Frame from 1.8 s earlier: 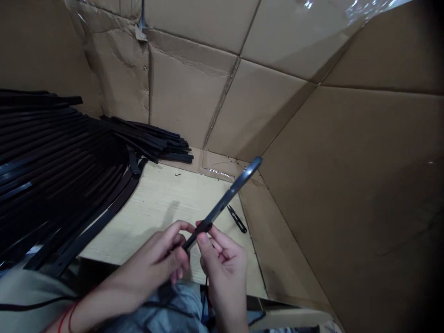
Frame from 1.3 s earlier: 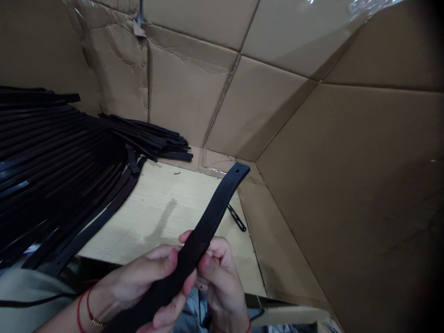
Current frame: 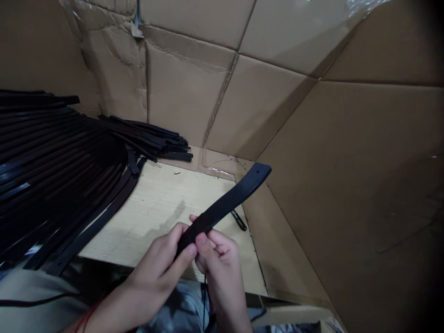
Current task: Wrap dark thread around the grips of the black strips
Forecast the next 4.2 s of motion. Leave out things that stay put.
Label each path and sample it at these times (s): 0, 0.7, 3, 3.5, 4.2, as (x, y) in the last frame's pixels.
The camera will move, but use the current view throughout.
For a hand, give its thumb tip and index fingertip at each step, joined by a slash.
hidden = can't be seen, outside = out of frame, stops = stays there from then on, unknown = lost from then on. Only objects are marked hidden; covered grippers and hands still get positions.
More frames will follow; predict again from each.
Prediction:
curved black strip with a hole at the end: (194, 232) (188, 244) (189, 174) (189, 187) (187, 189)
dark thread: (205, 294) (206, 314) (206, 216) (200, 225) (200, 224)
left hand: (196, 244)/(194, 240) (186, 229)/(191, 272) (192, 158)/(196, 165) (189, 168)/(194, 167) (195, 174)/(188, 166)
right hand: (196, 229)/(185, 230) (195, 231)/(193, 263) (194, 161)/(190, 167) (196, 175)/(189, 183) (194, 175)/(193, 183)

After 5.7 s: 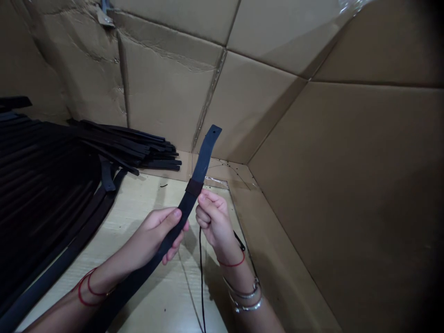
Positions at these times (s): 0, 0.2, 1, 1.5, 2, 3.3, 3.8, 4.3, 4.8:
curved black strip with a hole at the end: (183, 212) (188, 215) (190, 209) (188, 215) (195, 215) (195, 211) (197, 211) (193, 211) (194, 220)
dark thread: (201, 264) (200, 269) (207, 265) (209, 266) (210, 265) (211, 269) (213, 266) (216, 270) (220, 274)
left hand: (184, 207)/(186, 229) (184, 213)/(186, 243) (183, 210)/(194, 231) (185, 215)/(189, 239) (185, 214)/(189, 240) (184, 209)/(191, 237) (193, 231)/(191, 239) (185, 212)/(186, 241) (182, 213)/(174, 244)
right hand: (198, 195)/(196, 198) (201, 199)/(190, 196) (206, 192)/(194, 190) (201, 192)/(202, 202) (210, 193)/(198, 193) (205, 191)/(202, 197) (211, 194)/(199, 193) (213, 194)/(198, 191) (208, 203)/(207, 213)

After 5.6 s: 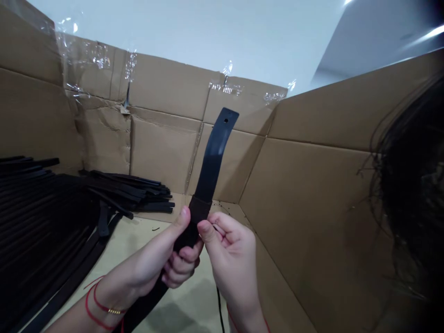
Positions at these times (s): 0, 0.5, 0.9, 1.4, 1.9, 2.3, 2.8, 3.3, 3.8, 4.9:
curved black strip with a hole at the end: (189, 237) (183, 223) (189, 209) (196, 220) (198, 219) (201, 210) (196, 226) (199, 218) (202, 210) (199, 212)
dark thread: (220, 303) (210, 269) (205, 263) (206, 265) (210, 266) (210, 262) (213, 263) (210, 263) (207, 266) (205, 271)
left hand: (185, 203)/(180, 253) (186, 201)/(179, 244) (197, 211)/(191, 224) (197, 209)/(197, 238) (202, 218)/(195, 242) (193, 203)/(188, 229) (198, 222)/(192, 252) (197, 213)/(192, 245) (198, 216)/(192, 239) (199, 222)/(192, 237)
right hand: (196, 213)/(205, 239) (199, 207)/(190, 212) (199, 200)/(192, 201) (205, 201)/(198, 201) (207, 204)/(197, 204) (208, 200)/(211, 219) (208, 208)/(204, 223) (213, 202)/(203, 205) (210, 202)/(200, 205) (205, 202)/(197, 206)

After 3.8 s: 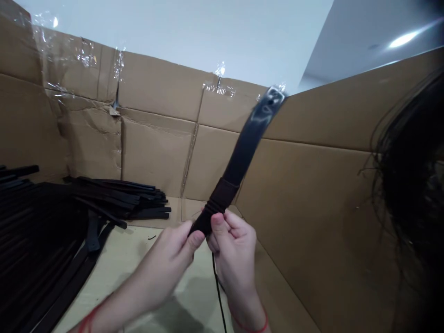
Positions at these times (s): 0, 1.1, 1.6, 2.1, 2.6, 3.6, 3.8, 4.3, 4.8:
curved black strip with a hole at the end: (205, 220) (203, 222) (208, 213) (215, 213) (214, 212) (221, 214) (220, 219) (214, 216) (210, 215)
dark thread: (218, 289) (216, 295) (215, 292) (222, 297) (216, 283) (243, 284) (237, 285) (228, 282) (219, 283)
left hand: (202, 227)/(196, 252) (204, 235)/(195, 250) (205, 230)/(197, 244) (199, 225)/(189, 242) (199, 220)/(197, 245) (209, 236)/(199, 258) (196, 233)/(190, 272) (193, 228)/(191, 269) (208, 234)/(197, 245)
right hand: (216, 211)/(204, 214) (210, 213)/(200, 216) (214, 207)/(208, 214) (220, 208)/(210, 210) (211, 212)/(204, 212) (238, 203)/(238, 221) (238, 212)/(219, 206) (225, 207)/(220, 225) (217, 209)/(203, 208)

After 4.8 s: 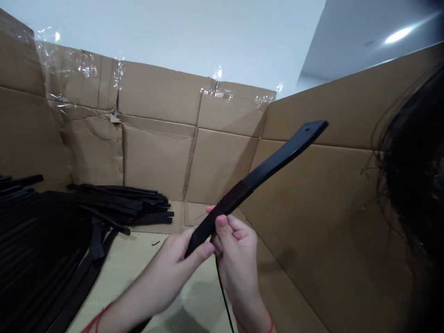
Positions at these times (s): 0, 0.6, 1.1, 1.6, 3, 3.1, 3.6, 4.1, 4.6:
curved black strip with a hole at the end: (212, 220) (211, 218) (202, 223) (201, 215) (210, 209) (202, 215) (207, 216) (206, 212) (219, 212)
dark thread: (223, 291) (221, 296) (216, 285) (213, 293) (215, 292) (216, 287) (215, 289) (225, 307) (237, 330)
left hand: (210, 240)/(200, 252) (196, 225)/(189, 249) (195, 220)/(199, 253) (195, 224)/(189, 253) (194, 221)/(193, 245) (192, 216)/(196, 253) (195, 222)/(190, 254) (203, 223)/(194, 239) (205, 236)/(205, 255)
right hand: (218, 214)/(205, 213) (215, 217)/(205, 214) (203, 214)/(195, 215) (206, 216)/(198, 231) (205, 214)/(205, 234) (204, 217)/(204, 238) (201, 219)/(196, 223) unknown

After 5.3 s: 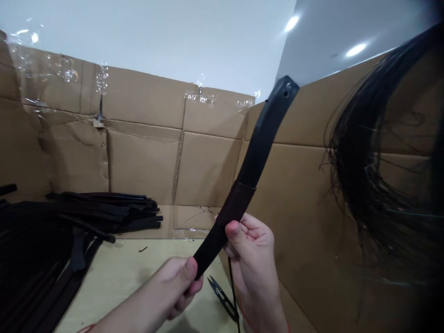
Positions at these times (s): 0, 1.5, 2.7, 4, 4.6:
curved black strip with a hole at the end: (219, 231) (196, 230) (189, 217) (196, 217) (178, 222)
dark thread: (233, 291) (189, 286) stops
left hand: (194, 253)/(193, 288) (172, 229)/(180, 283) (172, 219)/(173, 257) (179, 240)/(169, 262) (176, 241)/(175, 261)
right hand: (228, 222)/(218, 216) (198, 232)/(188, 223) (184, 219)/(175, 212) (181, 226)/(179, 222) (180, 231)/(173, 236)

